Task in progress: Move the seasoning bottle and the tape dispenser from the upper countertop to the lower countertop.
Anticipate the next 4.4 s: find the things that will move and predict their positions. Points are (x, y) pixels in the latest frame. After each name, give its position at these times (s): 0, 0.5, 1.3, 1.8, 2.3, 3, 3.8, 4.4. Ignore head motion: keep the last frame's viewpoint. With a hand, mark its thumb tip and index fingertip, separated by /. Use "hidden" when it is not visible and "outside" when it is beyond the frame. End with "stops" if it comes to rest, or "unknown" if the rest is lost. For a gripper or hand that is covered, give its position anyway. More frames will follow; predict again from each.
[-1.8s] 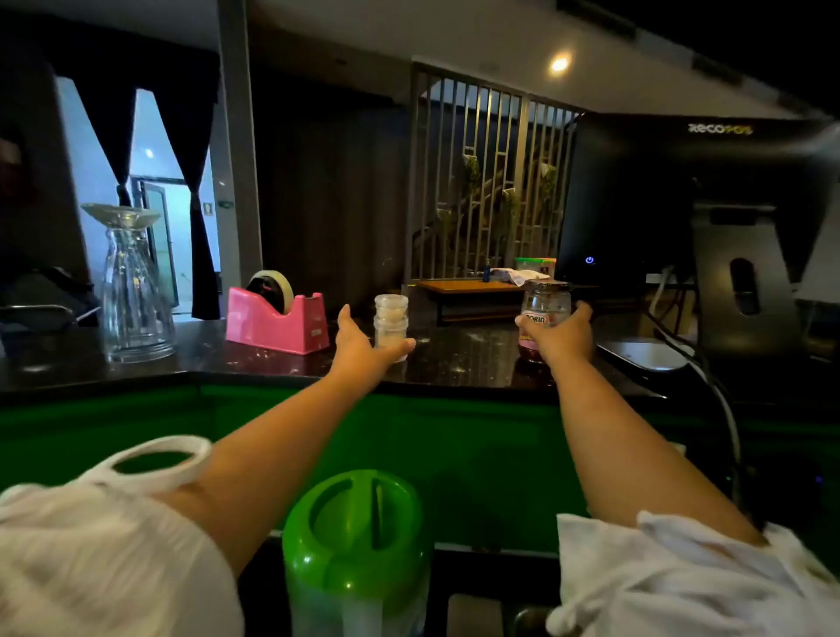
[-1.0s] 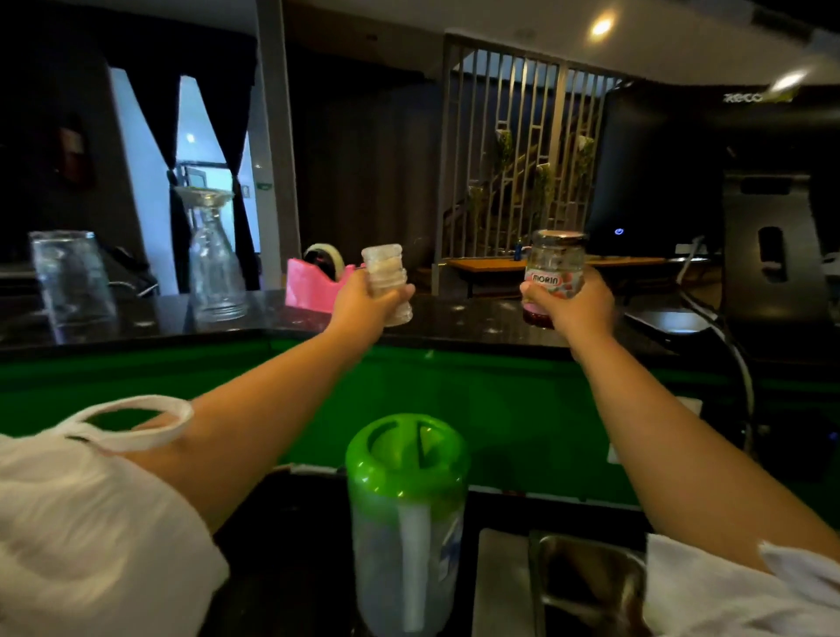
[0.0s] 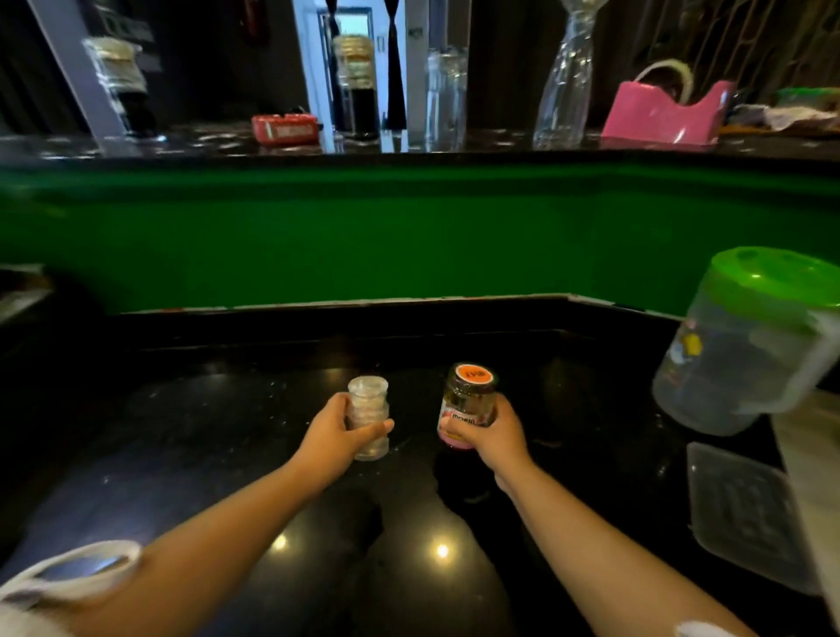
small clear salt shaker: (369, 415) (321, 405) (354, 402) stops
jam jar with orange lid sticker: (467, 405) (430, 375) stops
pink tape dispenser: (665, 114) (665, 114) (665, 114) (665, 114) (665, 114) (663, 116) (676, 108) (732, 143)
left hand: (389, 426)/(372, 398) (335, 418)/(321, 387) (361, 427)/(350, 389) (412, 336)/(403, 309) (638, 204)/(630, 193) (638, 77)/(596, 102) (651, 82)/(626, 105) (691, 124)/(663, 117)
right hand: (441, 430)/(469, 397) (411, 397)/(439, 369) (410, 402)/(438, 370) (499, 337)/(501, 331) (724, 142)/(718, 142) (681, 120)/(709, 104) (700, 97)/(724, 78) (761, 140)/(789, 107)

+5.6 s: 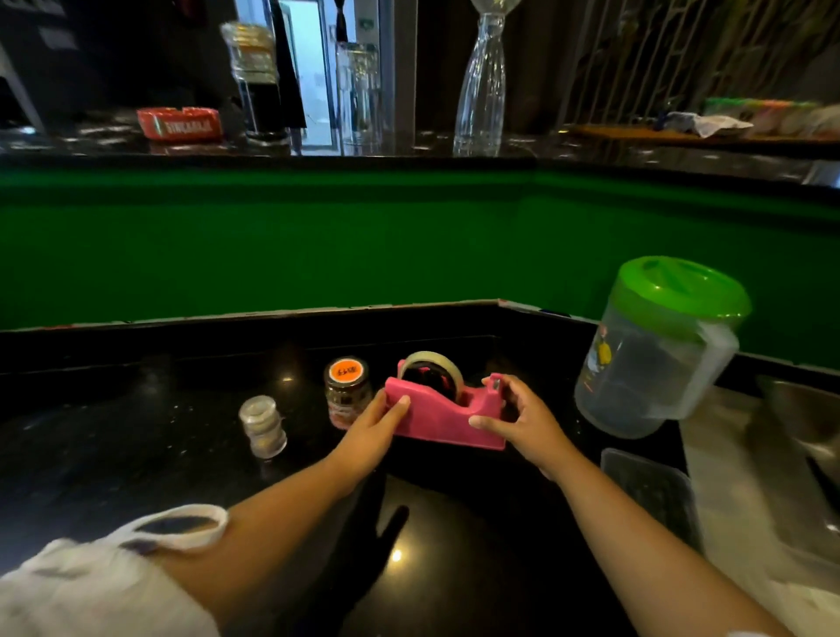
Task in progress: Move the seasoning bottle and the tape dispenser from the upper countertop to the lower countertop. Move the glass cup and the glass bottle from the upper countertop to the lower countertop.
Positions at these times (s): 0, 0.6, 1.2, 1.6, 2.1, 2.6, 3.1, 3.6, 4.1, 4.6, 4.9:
pink tape dispenser: (445, 408) (449, 390) stops
clear glass mug: (358, 95) (358, 95) (358, 95) (358, 95) (360, 95) (354, 90) (286, 152) (104, 324) (119, 374) (192, 379) (200, 383)
tall fluted glass with flared foot: (483, 79) (483, 79) (483, 79) (483, 79) (481, 83) (485, 80) (402, 142) (269, 279) (275, 307) (307, 343) (309, 351)
left hand: (407, 397)/(405, 379) (425, 374)/(417, 364) (423, 318)/(415, 313) (402, 150)/(390, 136) (371, 68)/(351, 81) (343, 47)/(363, 62) (249, 85)/(266, 96) outside (43, 345)/(35, 358) (146, 371)/(148, 384) (152, 377)/(160, 391)
right hand: (469, 420)/(482, 377) (469, 406)/(476, 373) (465, 305)/(465, 302) (479, 83)/(519, 66) (455, 99)/(499, 93) (462, 98)/(496, 87) (378, 161)/(405, 148) (196, 295)/(243, 289) (198, 316)/(237, 297) (239, 361)/(282, 326) (244, 370)/(284, 331)

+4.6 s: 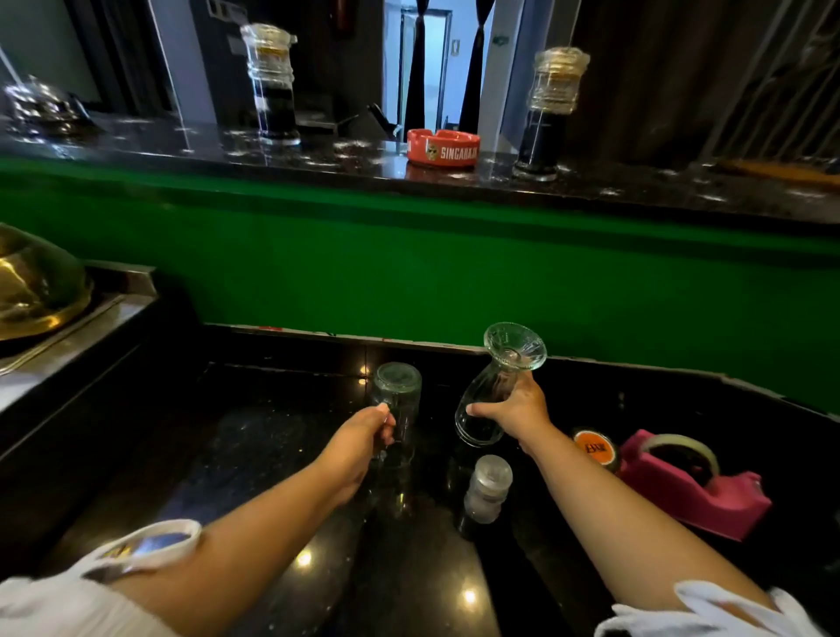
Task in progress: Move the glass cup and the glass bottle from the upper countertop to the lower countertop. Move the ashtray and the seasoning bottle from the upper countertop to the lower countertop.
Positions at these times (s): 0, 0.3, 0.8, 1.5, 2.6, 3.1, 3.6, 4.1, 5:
red ashtray: (442, 148) (442, 148) (442, 148) (442, 148) (447, 147) (447, 147) (449, 145) (391, 174) (264, 497)
glass cruet of dark sauce: (550, 113) (550, 113) (550, 113) (550, 113) (551, 114) (549, 116) (549, 116) (543, 109) (429, 475)
left hand: (385, 407)/(394, 425) (390, 414)/(401, 433) (391, 419)/(403, 439) (393, 433)/(406, 456) (469, 125)/(388, 102) (482, 146)/(424, 136) (480, 140)/(426, 134) (435, 181)/(368, 154) (282, 555)/(244, 460)
right hand: (466, 408)/(502, 373) (466, 418)/(499, 377) (464, 425)/(495, 380) (505, 442)/(514, 409) (523, 130)/(559, 115) (523, 131)/(556, 121) (522, 130)/(552, 122) (507, 129)/(529, 113) (398, 503)/(433, 468)

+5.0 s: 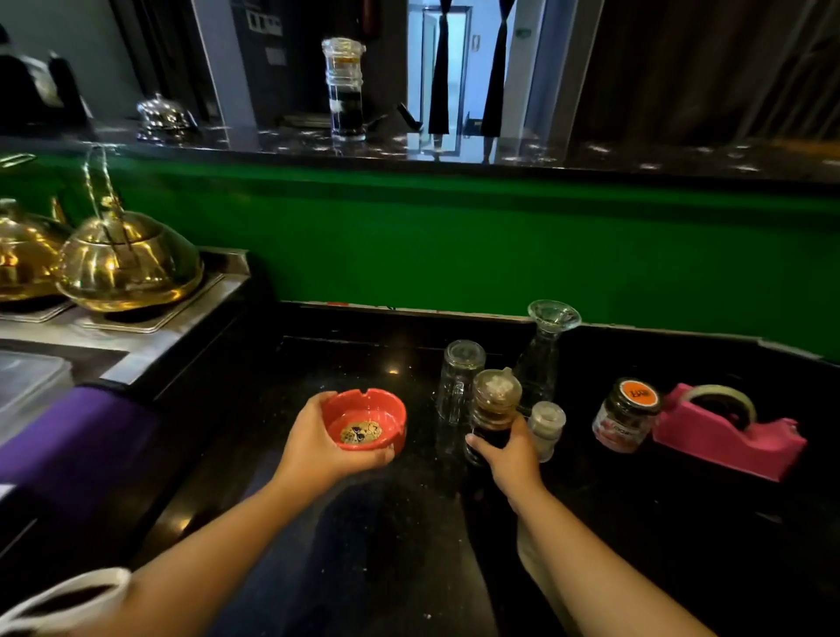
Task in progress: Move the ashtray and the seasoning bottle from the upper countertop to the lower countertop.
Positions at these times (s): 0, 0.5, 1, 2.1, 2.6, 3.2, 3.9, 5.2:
red ashtray: (364, 423) (389, 445) (556, 512) (625, 488) (615, 496) stops
glass cruet of dark sauce with white label: (345, 88) (345, 88) (345, 88) (345, 88) (345, 88) (345, 88) (345, 88) (327, 72)
silver service bell: (164, 116) (164, 116) (164, 116) (164, 116) (164, 116) (164, 116) (164, 116) (144, 64)
left hand: (387, 461)/(348, 392) (413, 493)/(378, 409) (588, 575)/(538, 468) (665, 546)/(576, 440) (526, 539)/(508, 481) (238, 340)/(245, 304) (179, 96)/(144, 65) (163, 73)/(134, 63)
right hand: (467, 437)/(493, 412) (470, 450)/(489, 422) (648, 504)/(657, 479) (681, 509)/(680, 481) (637, 498)/(611, 473) (310, 354)/(310, 340) (304, 94)/(346, 77) (307, 85)/(338, 81)

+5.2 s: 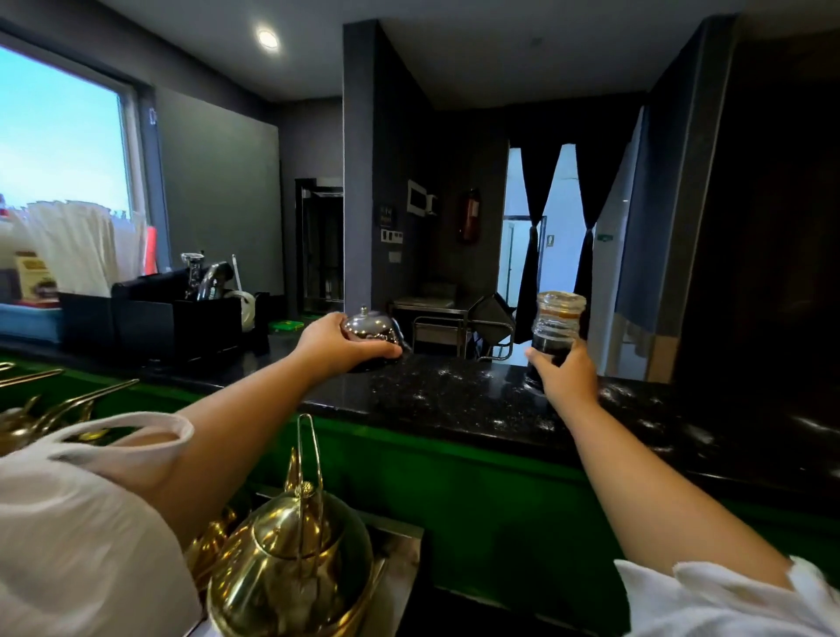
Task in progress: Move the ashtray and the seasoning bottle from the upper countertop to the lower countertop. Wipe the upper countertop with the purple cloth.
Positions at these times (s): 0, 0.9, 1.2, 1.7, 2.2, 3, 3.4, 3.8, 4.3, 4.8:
silver service bell: (370, 332) outside outside outside outside outside outside outside hidden hidden
left hand: (397, 351)/(361, 331) outside unknown
right hand: (527, 349)/(555, 342) outside unknown

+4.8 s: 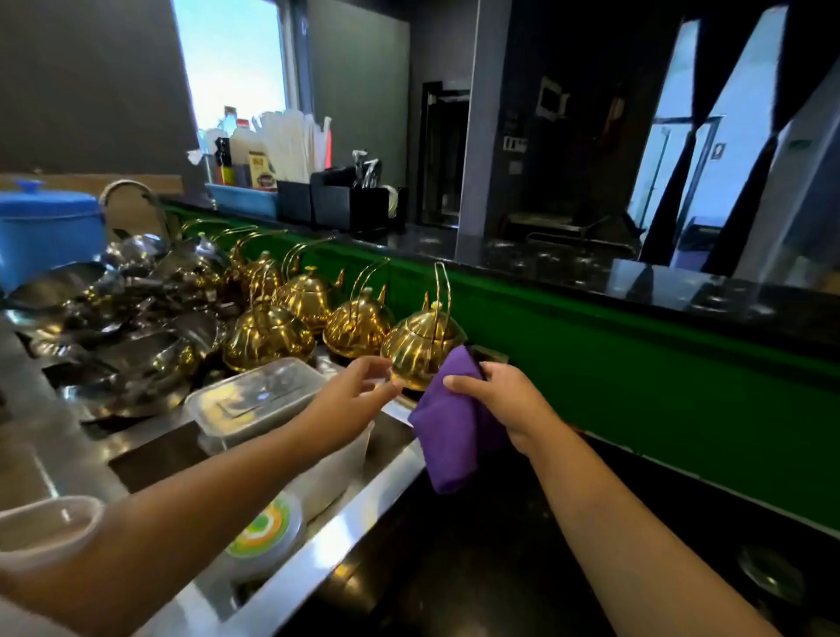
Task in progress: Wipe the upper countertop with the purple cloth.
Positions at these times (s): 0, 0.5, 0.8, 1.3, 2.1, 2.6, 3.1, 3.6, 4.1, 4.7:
purple cloth: (453, 420) (507, 250) (461, 229) (473, 254) (441, 254) (422, 248) (413, 242) (372, 237) (360, 242) (384, 237)
left hand: (403, 379)/(398, 359) (442, 248)/(440, 242) (427, 201)/(424, 198) (479, 245)/(483, 240) (445, 249)/(449, 245) (424, 245)/(427, 239) (408, 241)/(413, 234) (376, 232)/(371, 231) (367, 240)/(368, 230) (391, 245)/(395, 249)
right hand: (442, 381)/(445, 379) (508, 223)/(517, 220) (464, 207)/(478, 207) (511, 234)/(522, 234) (484, 240)/(493, 236) (447, 241)/(456, 237) (441, 240)/(452, 237) stops

